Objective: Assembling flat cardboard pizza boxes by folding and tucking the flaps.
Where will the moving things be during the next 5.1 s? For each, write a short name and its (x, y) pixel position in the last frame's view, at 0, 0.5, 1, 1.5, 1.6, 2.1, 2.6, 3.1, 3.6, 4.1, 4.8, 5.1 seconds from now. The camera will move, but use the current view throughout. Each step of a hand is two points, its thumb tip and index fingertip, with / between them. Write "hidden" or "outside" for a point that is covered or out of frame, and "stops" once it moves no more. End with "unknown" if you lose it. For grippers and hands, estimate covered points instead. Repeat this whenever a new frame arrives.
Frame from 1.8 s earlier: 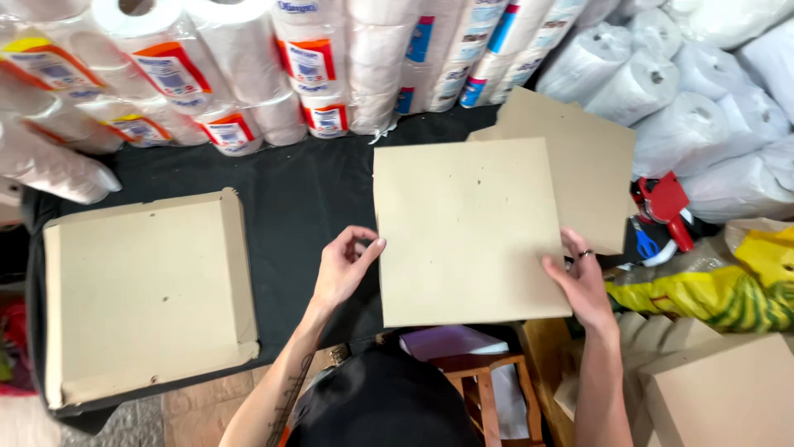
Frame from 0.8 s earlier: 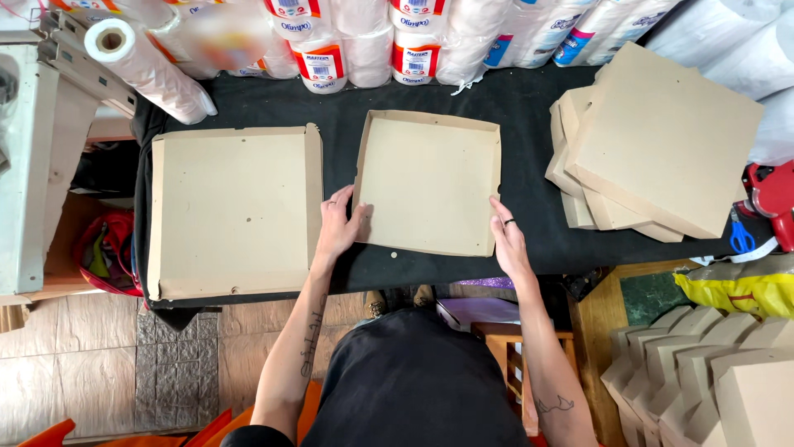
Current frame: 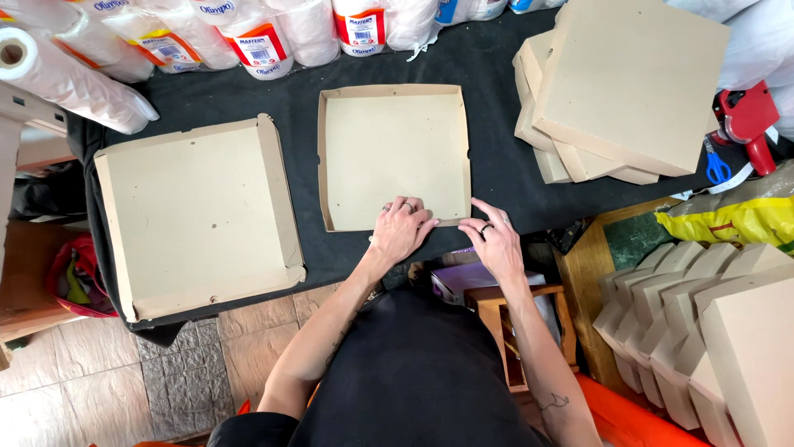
brown cardboard pizza box tray: (395, 158) (393, 159) (397, 162) (401, 146) (402, 146) (405, 146) (414, 152) (401, 140) stops
left hand: (438, 221)/(422, 224) (435, 225)/(422, 228) (338, 236)/(335, 215) (441, 224)/(433, 222) (441, 222)/(434, 222) (438, 223)/(430, 225) (341, 221)/(346, 196) (439, 218)/(429, 218) (439, 216)/(433, 217) (390, 247)/(410, 221) (420, 238)/(410, 224) (447, 222)/(441, 221)
right hand: (463, 226)/(462, 222) (467, 228)/(468, 225) (473, 225)/(476, 220) (458, 232)/(456, 228) (459, 231)/(458, 229) (470, 229)/(473, 227) (483, 228)/(479, 226) (455, 234)/(452, 228) (450, 224)/(451, 221) (474, 233)/(475, 229) (444, 240)/(447, 231) (458, 230)/(460, 227)

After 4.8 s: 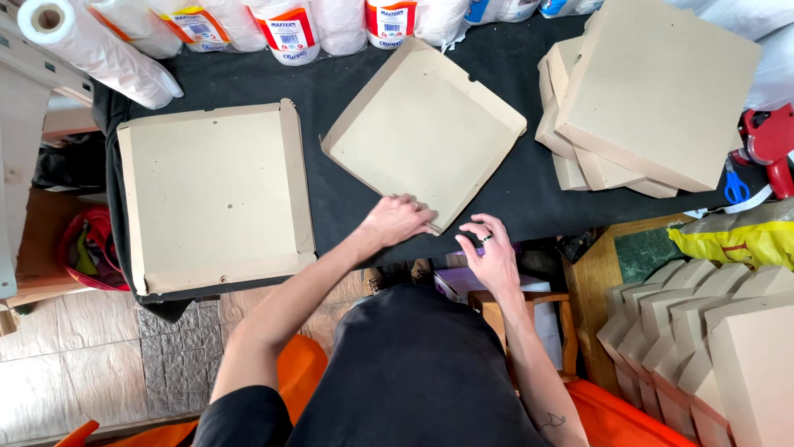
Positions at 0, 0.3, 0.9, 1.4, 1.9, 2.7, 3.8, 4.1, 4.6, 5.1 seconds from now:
brown cardboard pizza box tray: (423, 135) (423, 137) (428, 142) (413, 169) (211, 188) (206, 201) (216, 198) stops
brown cardboard pizza box tray: (659, 92) (659, 92) (659, 92) (659, 92) (659, 92) (659, 92) (654, 89) (649, 96) (496, 183) (437, 180)
left hand: (433, 234)/(424, 219) (461, 221)/(455, 219) (422, 221)/(428, 209) (343, 236)/(347, 214) (245, 258)/(238, 257) (249, 272)/(232, 284) (565, 138)/(550, 122) (577, 116)/(554, 100) (437, 177)/(439, 165) (329, 177)/(333, 144)
right hand: (457, 238)/(462, 229) (472, 229)/(474, 226) (497, 237)/(496, 235) (482, 230)/(489, 217) (436, 226)/(444, 210) (428, 229)/(436, 211) (726, 179)/(719, 188) (702, 187)/(700, 190) (576, 209)/(575, 196) (530, 177)/(522, 156)

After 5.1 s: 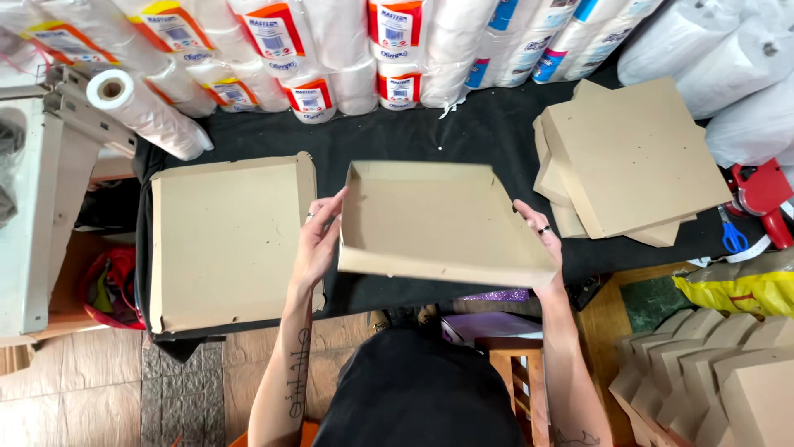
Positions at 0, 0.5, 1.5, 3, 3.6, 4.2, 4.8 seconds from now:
brown cardboard pizza box tray: (440, 223) (414, 216) (421, 215) (418, 205) (420, 206) (429, 191) (432, 192)
left hand: (341, 219)/(345, 190) (342, 231)/(346, 208) (454, 272)/(444, 274) (447, 276)/(445, 276) (385, 288)/(392, 265) (438, 271)/(429, 259) (462, 266)/(458, 265)
right hand: (526, 222)/(518, 203) (476, 241)/(475, 217) (486, 279)/(488, 278) (471, 282)/(466, 279) (488, 281)/(489, 278) (458, 289)/(457, 279) (472, 271)/(475, 269)

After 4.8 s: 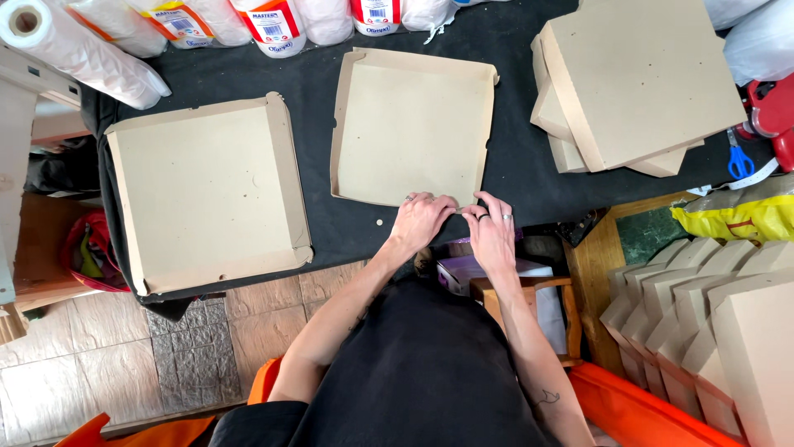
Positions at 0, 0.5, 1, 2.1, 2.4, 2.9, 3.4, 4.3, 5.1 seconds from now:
brown cardboard pizza box tray: (413, 128) (417, 133) (427, 127) (426, 129) (428, 133) (424, 134) (405, 155) (202, 201) (200, 203)
left hand: (454, 210)/(450, 210) (377, 236)/(393, 204) (380, 215)/(375, 199) (450, 220)/(449, 216) (398, 220)/(385, 201) (366, 195)/(364, 167) (344, 226)/(346, 187) (228, 255)/(230, 253) (248, 259)/(253, 285)
right hand: (464, 215)/(467, 212) (490, 226)/(493, 224) (472, 227)/(475, 221) (475, 226)/(479, 223) (491, 231)/(491, 228) (487, 227)/(492, 225) (464, 227)/(483, 208) (405, 224)/(405, 207) (409, 226)/(409, 208)

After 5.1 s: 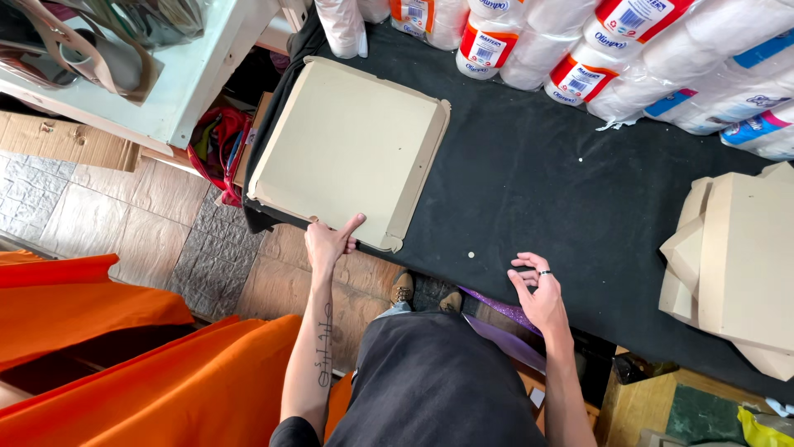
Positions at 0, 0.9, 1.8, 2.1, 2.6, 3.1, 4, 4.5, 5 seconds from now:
brown cardboard pizza box tray: (757, 258) (757, 258) (757, 258) (757, 258) (757, 258) (783, 270) (654, 271) (551, 224) (532, 202)
left hand: (362, 219)/(351, 242) (354, 212)/(358, 228) (355, 218)/(356, 232) (358, 216)/(358, 243) (350, 218)/(360, 251) (525, 265)/(506, 285) (629, 196)/(625, 221) (520, 195)/(518, 190) (461, 199)/(480, 175)
right hand: (513, 272)/(521, 257) (511, 270)/(515, 257) (415, 165)/(435, 148) (417, 170)/(439, 157) (423, 185)/(440, 168) (737, 323)/(739, 321) (689, 374)/(746, 363) (644, 293)/(647, 281) (619, 264)/(621, 244)

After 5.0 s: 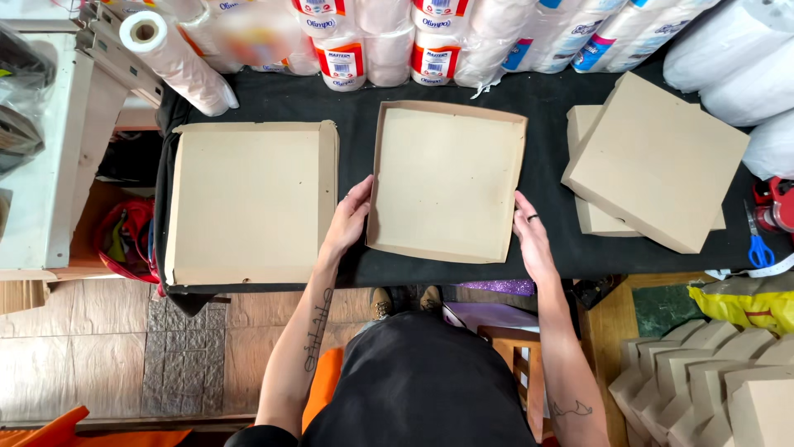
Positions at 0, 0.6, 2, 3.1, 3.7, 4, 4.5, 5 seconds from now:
brown cardboard pizza box tray: (447, 181) (450, 186) (455, 189) (451, 165) (462, 175) (463, 168) (450, 172) (448, 171)
left hand: (363, 207)/(372, 179) (470, 260)/(466, 245) (364, 240)/(375, 222) (475, 240)/(465, 241) (346, 219)/(376, 201) (384, 233)/(386, 209) (477, 255)/(467, 250) (473, 248)/(466, 250)
right hand: (518, 212)/(515, 193) (505, 265)/(505, 260) (513, 265)/(515, 260) (484, 248)/(484, 245) (518, 260)/(518, 257) (501, 259)/(500, 252) (494, 260)/(494, 255) (483, 255)/(483, 252)

